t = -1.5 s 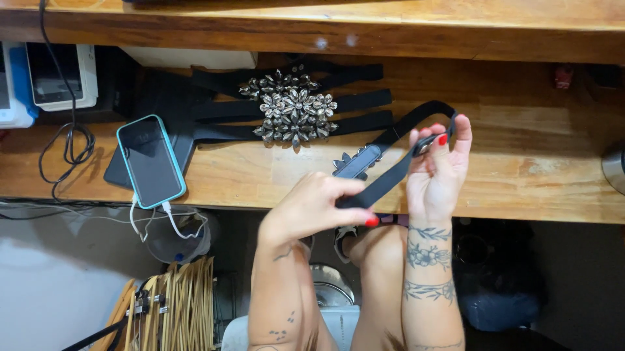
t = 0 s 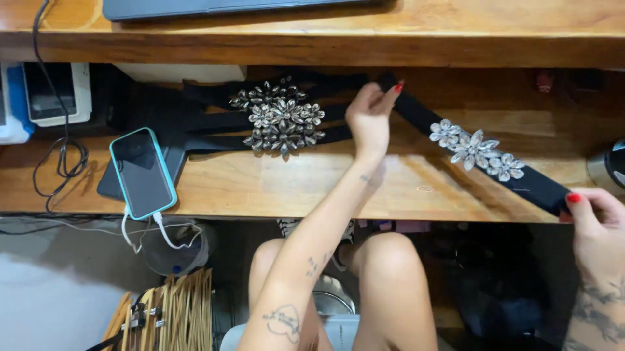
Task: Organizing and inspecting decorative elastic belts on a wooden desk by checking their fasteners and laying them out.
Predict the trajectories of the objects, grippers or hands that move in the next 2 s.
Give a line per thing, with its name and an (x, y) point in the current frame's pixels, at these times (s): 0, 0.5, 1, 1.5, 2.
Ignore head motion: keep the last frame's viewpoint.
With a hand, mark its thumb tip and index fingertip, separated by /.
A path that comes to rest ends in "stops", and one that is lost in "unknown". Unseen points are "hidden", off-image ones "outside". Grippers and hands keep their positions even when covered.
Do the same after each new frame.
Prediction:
black elastic belt with silver flowers: (475, 150) (496, 111) (498, 105) stops
black elastic belt with dark jeweled flowers: (283, 142) (283, 142) (283, 142) (288, 136) (290, 154)
left hand: (397, 85)/(388, 94) (457, 72)/(457, 74) (440, 117)/(452, 115) (278, 134)/(275, 130) (293, 162)/(281, 134)
right hand: (573, 193)/(566, 198) (562, 148)/(575, 149) (540, 137)/(553, 129) (329, 140)/(331, 125) (340, 147)/(338, 142)

